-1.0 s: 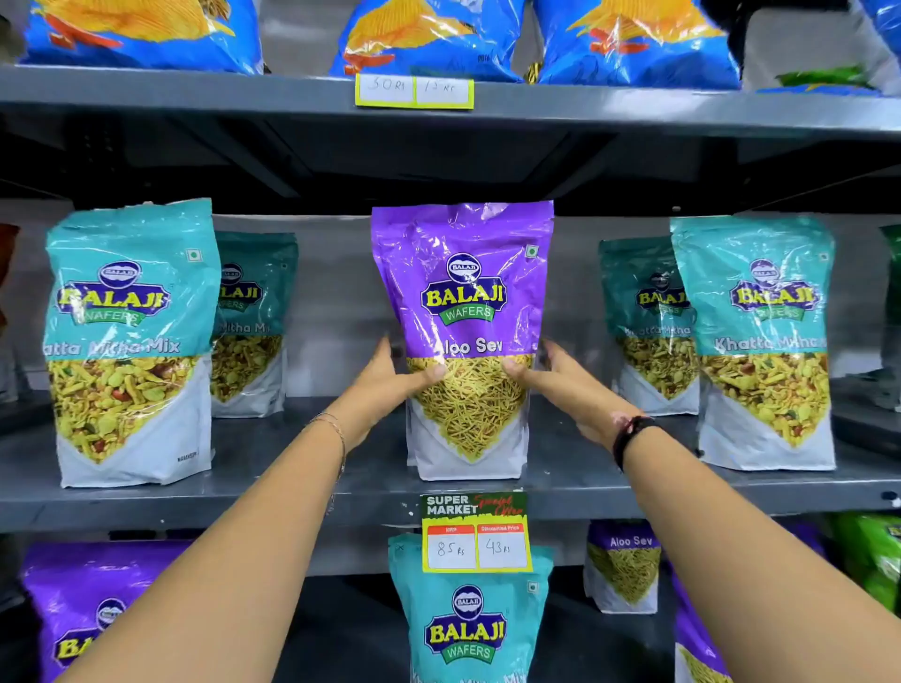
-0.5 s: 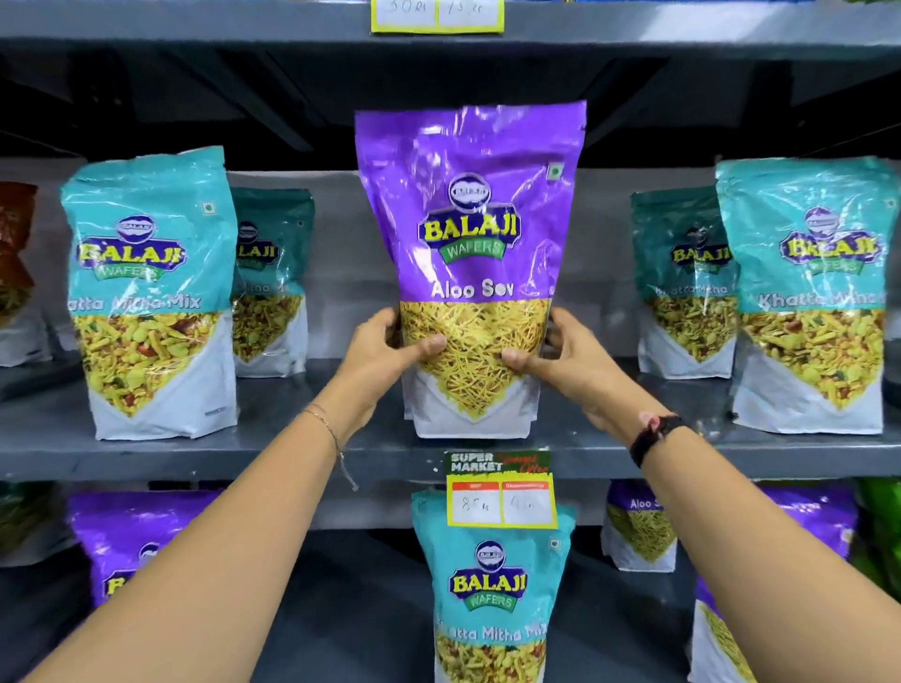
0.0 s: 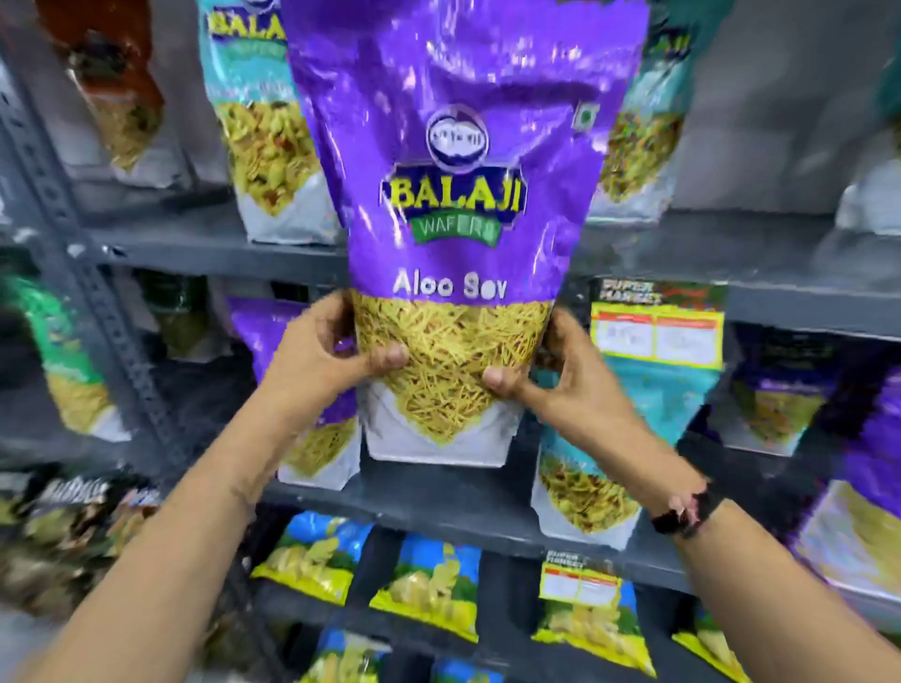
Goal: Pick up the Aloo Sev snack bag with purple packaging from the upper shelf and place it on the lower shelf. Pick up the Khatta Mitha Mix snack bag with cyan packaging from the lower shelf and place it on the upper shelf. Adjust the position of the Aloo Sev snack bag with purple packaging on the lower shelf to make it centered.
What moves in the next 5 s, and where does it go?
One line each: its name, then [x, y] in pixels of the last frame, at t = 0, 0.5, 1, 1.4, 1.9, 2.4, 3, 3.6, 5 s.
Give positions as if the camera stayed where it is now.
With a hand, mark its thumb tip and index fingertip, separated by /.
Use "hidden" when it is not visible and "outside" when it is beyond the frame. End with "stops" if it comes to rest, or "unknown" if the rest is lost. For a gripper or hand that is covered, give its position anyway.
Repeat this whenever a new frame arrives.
purple Aloo Sev snack bag: [453, 232] [444, 397] [446, 400] [454, 404] [454, 404] [454, 404] [454, 404] [454, 404] [583, 434]
cyan Khatta Mitha Mix snack bag: [619, 423] [619, 423] [619, 423] [619, 423] [616, 450] [724, 208] outside [635, 225] [635, 225]
left hand: [411, 365]/[396, 313] [426, 468]/[416, 428] [436, 453]/[398, 409] [574, 491]/[543, 426] [581, 517]/[561, 463] [648, 383]/[619, 307] [669, 110]/[601, 90] [565, 194]/[530, 151] [545, 503]/[532, 467]
right hand: [473, 375]/[500, 313] [458, 470]/[478, 431] [473, 469]/[504, 420] [619, 490]/[680, 454] [625, 530]/[643, 491] [743, 410]/[773, 325] [742, 124]/[760, 85] [817, 238]/[868, 203] [598, 516]/[618, 481]

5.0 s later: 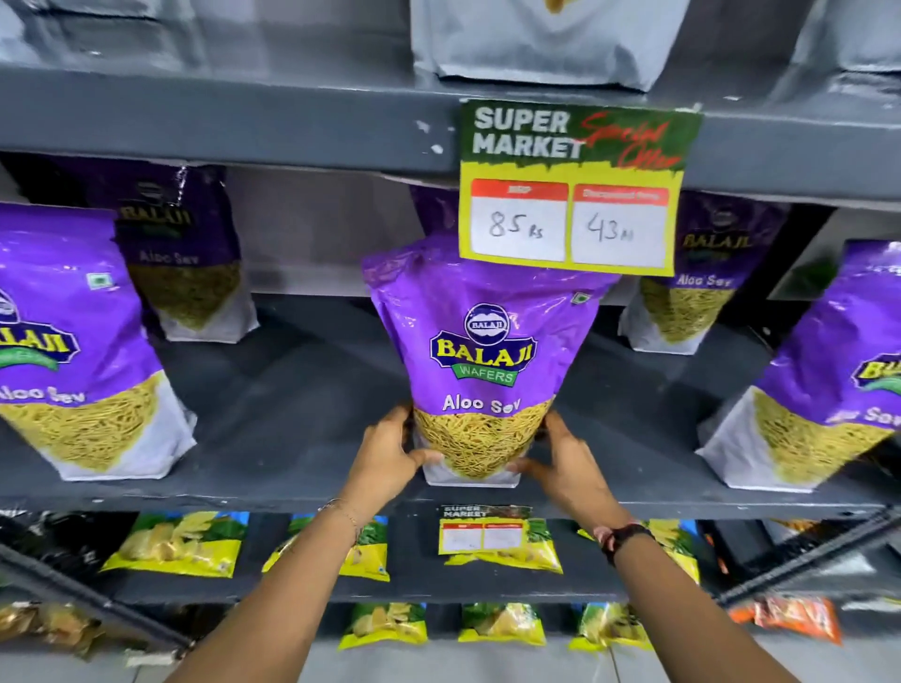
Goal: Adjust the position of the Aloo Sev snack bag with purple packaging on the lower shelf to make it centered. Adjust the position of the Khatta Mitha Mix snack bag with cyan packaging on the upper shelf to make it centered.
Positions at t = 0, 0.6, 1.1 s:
purple Aloo Sev snack bag: [481, 366] [492, 372] [543, 403]
left hand: [439, 455]/[423, 412] [451, 462]/[422, 392] [349, 26]/outside
right hand: [502, 462]/[524, 414] [515, 464]/[543, 395] outside

